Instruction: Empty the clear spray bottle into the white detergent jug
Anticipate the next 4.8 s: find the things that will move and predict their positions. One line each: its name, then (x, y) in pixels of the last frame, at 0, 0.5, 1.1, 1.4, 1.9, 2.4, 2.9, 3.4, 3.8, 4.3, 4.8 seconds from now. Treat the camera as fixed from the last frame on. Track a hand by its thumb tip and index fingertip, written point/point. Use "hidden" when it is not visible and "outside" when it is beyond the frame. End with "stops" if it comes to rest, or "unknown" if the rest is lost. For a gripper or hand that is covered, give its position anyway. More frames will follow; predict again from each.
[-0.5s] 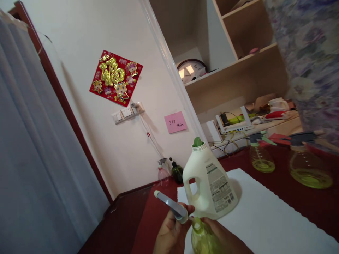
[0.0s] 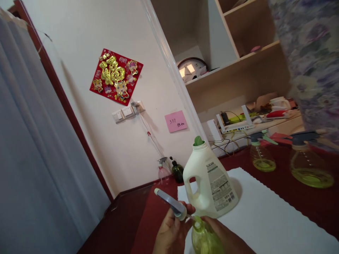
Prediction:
clear yellow-green spray bottle: (204, 238) (208, 244) (209, 246) (210, 246) (210, 246) (210, 246) (209, 246) (210, 246) (211, 246) (211, 248) (212, 249)
grey spray trigger head with tube: (173, 205) (166, 200) (151, 200) (153, 204) (154, 201) (158, 203) (157, 203) (162, 207) (155, 198) (134, 185) hidden
left hand: (177, 218)/(182, 205) (168, 211)/(172, 199) (157, 206)/(159, 195) (163, 214)/(164, 197) (161, 211)/(164, 197) (165, 211)/(167, 198) (165, 213)/(168, 199) (170, 216)/(172, 203) (161, 208)/(164, 196) (141, 192)/(145, 187) unknown
right hand: (200, 239)/(194, 224) outside/(196, 217) outside/(200, 217) outside/(200, 218) outside/(200, 217) outside/(200, 217) outside/(199, 218) outside/(199, 218) outside/(200, 218) outside/(202, 219) outside/(204, 219)

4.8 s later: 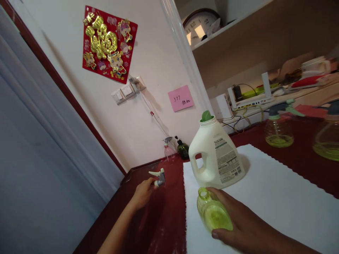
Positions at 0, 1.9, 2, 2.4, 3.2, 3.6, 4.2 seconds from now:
clear yellow-green spray bottle: (213, 212) (192, 184) (182, 165) (178, 127) (184, 120) (187, 116) (187, 114)

